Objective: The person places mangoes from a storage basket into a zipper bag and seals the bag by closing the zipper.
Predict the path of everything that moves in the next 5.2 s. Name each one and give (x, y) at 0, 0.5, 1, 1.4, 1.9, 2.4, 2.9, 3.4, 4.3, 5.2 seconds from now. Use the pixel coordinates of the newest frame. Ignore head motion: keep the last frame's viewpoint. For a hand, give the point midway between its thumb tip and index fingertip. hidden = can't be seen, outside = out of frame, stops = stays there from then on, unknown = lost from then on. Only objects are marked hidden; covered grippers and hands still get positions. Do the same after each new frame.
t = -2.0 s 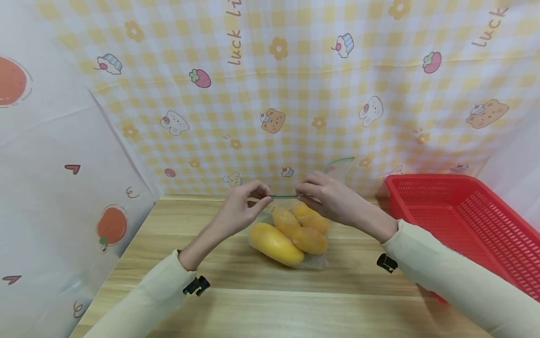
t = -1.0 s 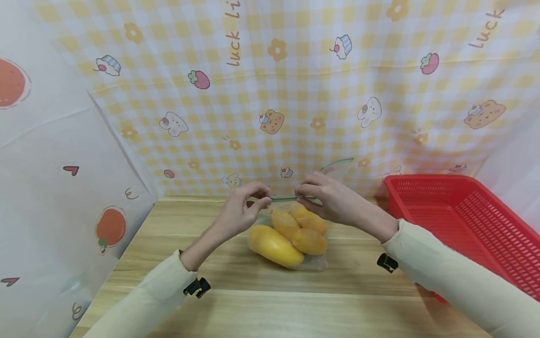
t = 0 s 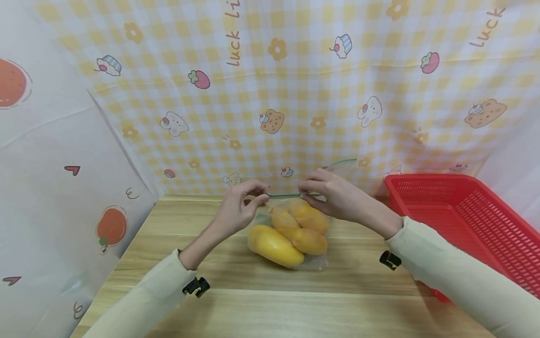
left hand: (267, 197) (265, 197) (264, 196) (266, 192) (267, 195) (267, 196) (267, 197) (267, 197) (266, 195) (265, 172)
right hand: (298, 198) (298, 198) (299, 197) (300, 196) (300, 196) (299, 194) (299, 195) (300, 196) (301, 196) (304, 174)

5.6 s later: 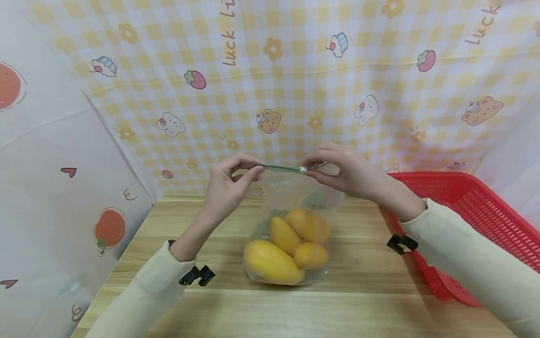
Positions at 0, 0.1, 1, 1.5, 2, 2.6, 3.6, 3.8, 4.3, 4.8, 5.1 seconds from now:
clear zipper bag of mangoes: (290, 223) (290, 224) (284, 227) (284, 226) (286, 229) (286, 230) (289, 231) stops
left hand: (260, 168) (257, 169) (239, 170) (234, 171) (237, 169) (236, 170) (240, 175) (242, 176) (245, 178) stops
right hand: (304, 173) (309, 172) (341, 173) (344, 168) (339, 176) (337, 196) (323, 182) (314, 187) (312, 193) (315, 194) (316, 194)

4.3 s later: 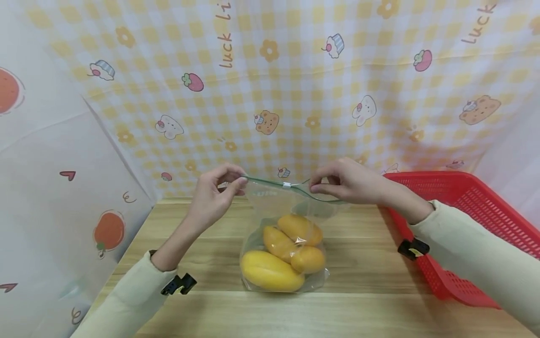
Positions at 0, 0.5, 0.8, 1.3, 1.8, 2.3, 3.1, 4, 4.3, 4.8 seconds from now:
left hand: (243, 180) (243, 182) (244, 183) (245, 183) (253, 192) (255, 194) (287, 199) (268, 202) (263, 195) (255, 196)
right hand: (310, 194) (313, 195) (314, 195) (316, 194) (308, 196) (298, 191) (291, 200) (299, 202) (302, 195) (318, 188)

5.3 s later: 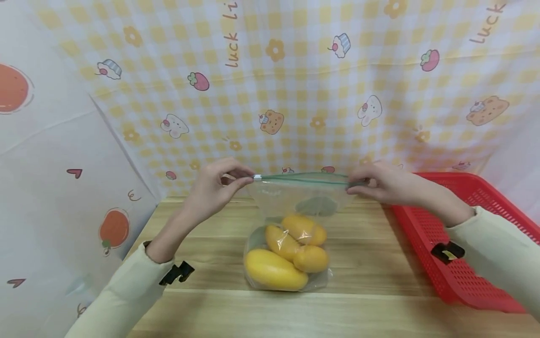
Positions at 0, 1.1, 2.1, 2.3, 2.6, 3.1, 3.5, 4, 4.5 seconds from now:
clear zipper bag of mangoes: (291, 231) (297, 219) (298, 224) stops
left hand: (250, 179) (255, 172) (275, 186) (277, 187) (277, 189) (266, 188) (262, 187) stops
right hand: (346, 194) (347, 172) (279, 189) (278, 190) (279, 191) (289, 190) (301, 189) (313, 190) (318, 190)

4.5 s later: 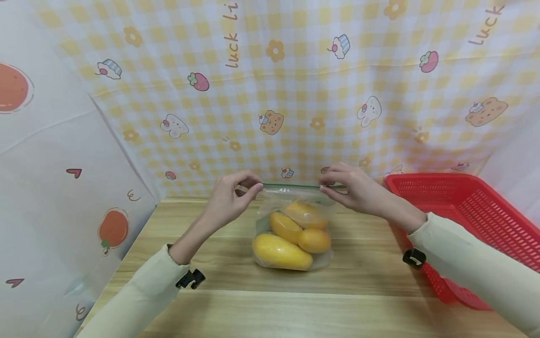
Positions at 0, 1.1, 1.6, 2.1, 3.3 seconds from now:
right hand: (318, 190) (327, 192) (330, 193) (334, 193) unknown

